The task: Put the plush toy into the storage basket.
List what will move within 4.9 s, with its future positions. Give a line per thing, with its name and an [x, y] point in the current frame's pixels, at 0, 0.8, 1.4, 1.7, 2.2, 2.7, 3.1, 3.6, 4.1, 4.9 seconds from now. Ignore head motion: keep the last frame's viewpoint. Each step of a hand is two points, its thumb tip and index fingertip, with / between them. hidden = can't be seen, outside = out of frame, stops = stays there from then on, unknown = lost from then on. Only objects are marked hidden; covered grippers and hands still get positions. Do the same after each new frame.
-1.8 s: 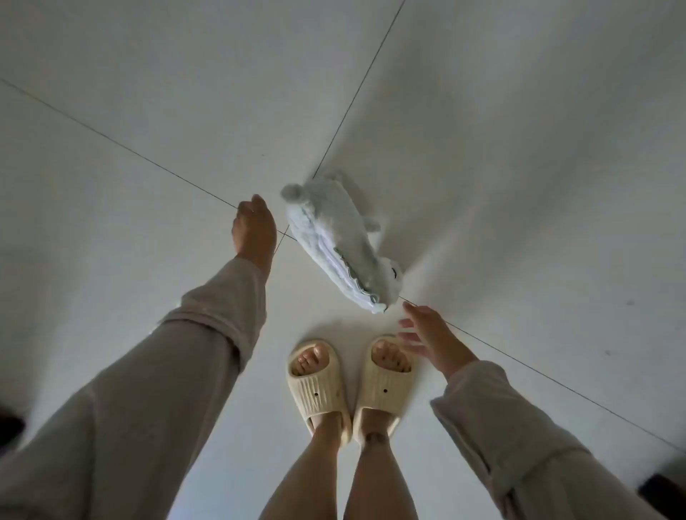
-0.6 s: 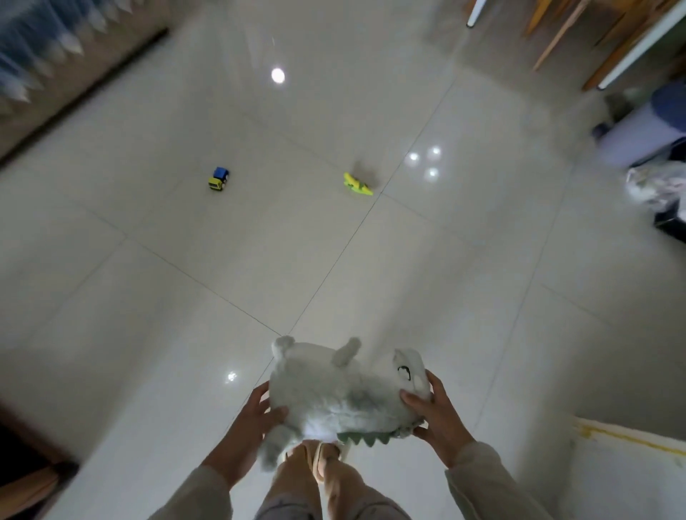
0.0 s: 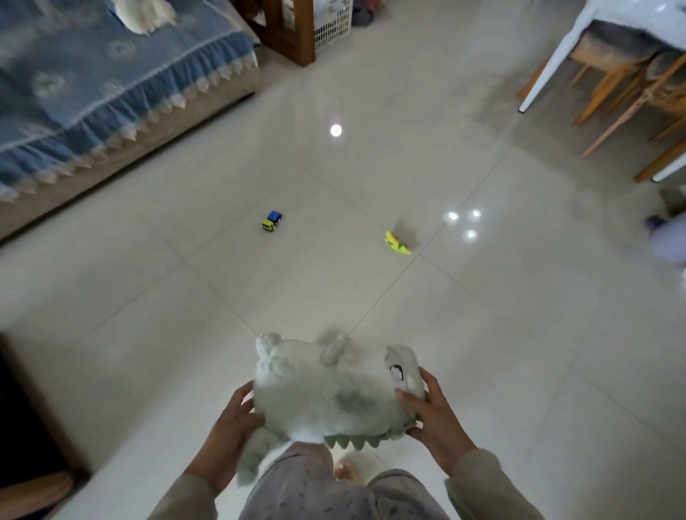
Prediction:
pale green plush toy: [332, 395] [358, 191] [368, 89] [359, 58] outside outside outside outside outside outside
left hand: [263, 424]/[272, 387] [310, 193]/[313, 178] [329, 101]/[328, 88] [324, 62]/[322, 55] outside outside outside outside outside outside
right hand: [394, 393]/[404, 368] [404, 198]/[412, 188] [406, 85]/[410, 80] [393, 56]/[396, 55] outside outside outside outside outside outside

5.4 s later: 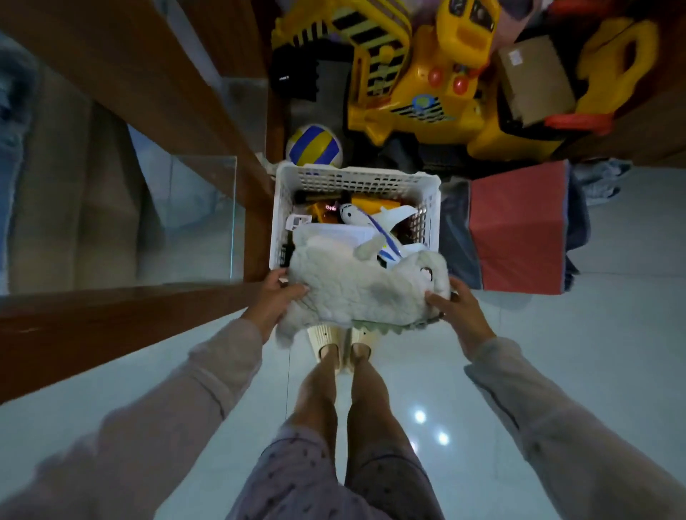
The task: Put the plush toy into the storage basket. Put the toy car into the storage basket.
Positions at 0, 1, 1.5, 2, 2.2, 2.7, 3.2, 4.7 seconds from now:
pale green plush toy: [362, 289] [327, 244] [324, 249] [324, 249] [324, 249] [324, 249] [324, 249] hidden
left hand: [307, 288]/[297, 272] [296, 251]/[293, 248] [296, 323]/[300, 321] [250, 427]/[255, 432] [237, 402]/[243, 404] [318, 512]/[322, 504] outside outside
right hand: [425, 296]/[431, 279] [366, 256]/[372, 248] [399, 330]/[395, 327] [450, 389]/[445, 385] [451, 380]/[448, 391] [459, 311]/[460, 318] [348, 388]/[343, 389] outside

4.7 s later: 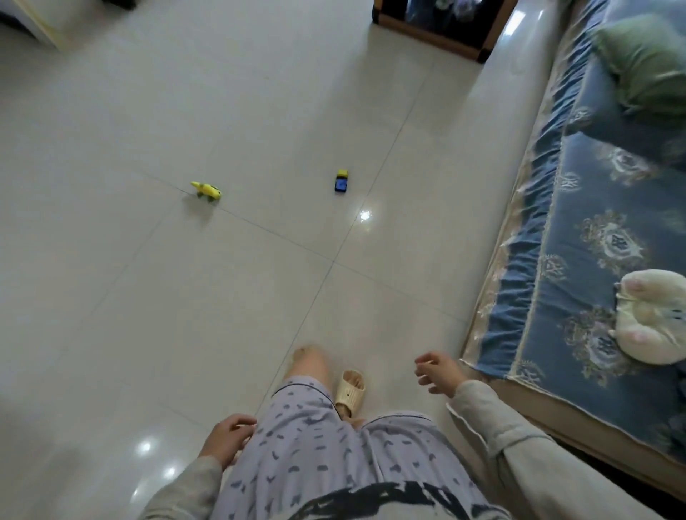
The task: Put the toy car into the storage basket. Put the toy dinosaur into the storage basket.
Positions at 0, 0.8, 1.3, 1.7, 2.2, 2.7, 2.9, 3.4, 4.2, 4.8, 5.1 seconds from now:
yellow and blue toy truck: [341, 181] [341, 181] [341, 181] [341, 181] [341, 181] [340, 182] [343, 173] [367, 78] [352, 59] [269, 34] [241, 19]
left hand: [251, 433]/[254, 432] [286, 156]/[291, 155] [289, 167]/[295, 168] [322, 106]/[325, 110] [308, 154]/[310, 154] [311, 191]/[313, 190] [309, 182]/[311, 181] [284, 139]/[286, 147] [296, 149]/[299, 148] [182, 116]/[184, 114] [152, 98]/[155, 98]
right hand: [420, 369]/[415, 366] [419, 223]/[414, 220] [418, 122]/[412, 123] [411, 104]/[405, 104] [353, 156]/[354, 161] [336, 178]/[342, 176] [337, 171]/[342, 166] [357, 81]/[359, 74] [343, 67]/[341, 62] [265, 45]/[265, 44] [240, 34]/[235, 28]

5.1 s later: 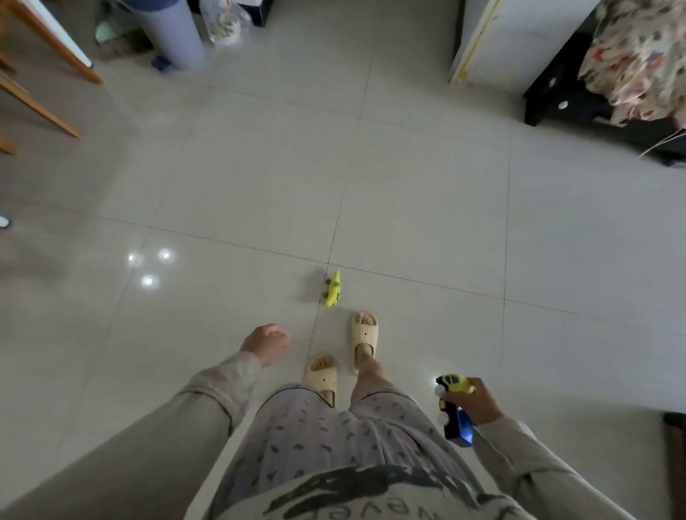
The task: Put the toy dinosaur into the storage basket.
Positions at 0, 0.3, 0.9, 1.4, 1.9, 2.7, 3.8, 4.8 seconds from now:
yellow and blue toy truck: [456, 409] [445, 327] [402, 288] [377, 290] [380, 304] [433, 292] [255, 211] outside
yellow-green toy dinosaur: [333, 288] [333, 288] [333, 288] [335, 287] [333, 299] [280, 327] [165, 360] [57, 367]
left hand: [285, 340]/[289, 341] [277, 384]/[280, 389] [315, 292]/[318, 298] [334, 290]/[331, 282] [334, 299]/[326, 297] [291, 318]/[282, 327] [141, 342]/[149, 363] outside/[28, 365]
right hand: [440, 399]/[442, 397] [430, 326]/[434, 322] [392, 288]/[399, 284] [368, 286]/[378, 283] [372, 303]/[382, 299] [414, 294]/[424, 280] [237, 220]/[248, 203] outside

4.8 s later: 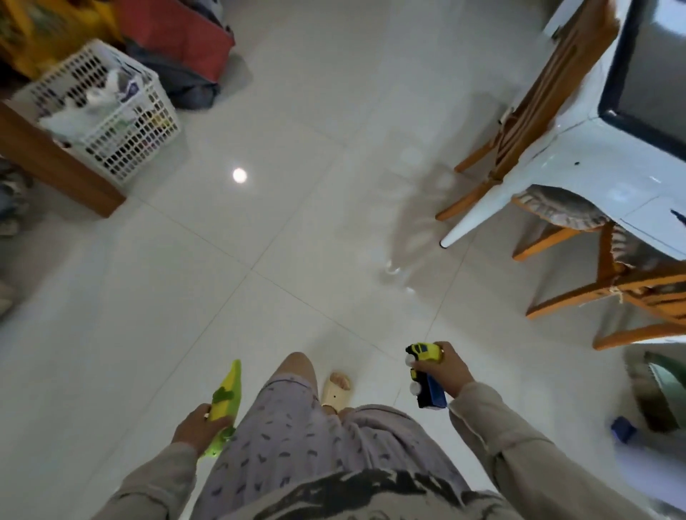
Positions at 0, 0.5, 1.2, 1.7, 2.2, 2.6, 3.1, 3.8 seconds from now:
yellow and blue toy truck: [427, 375] [408, 273] [318, 106] [244, 38] [204, 3] outside outside [116, 82]
yellow-green toy dinosaur: [224, 409] [233, 280] [184, 156] [155, 136] [56, 40] [59, 58] [45, 41] [103, 99]
left hand: [233, 419]/[219, 416] [241, 286]/[228, 298] [191, 155]/[192, 182] [165, 127]/[162, 157] [71, 47]/[68, 68] [63, 52]/[63, 74] [47, 33]/[50, 54] [98, 102]/[97, 105]
right hand: [410, 367]/[421, 361] [396, 266]/[395, 264] [310, 114]/[315, 103] [232, 39]/[234, 35] [202, 13]/outside outside outside [107, 82]/[114, 78]

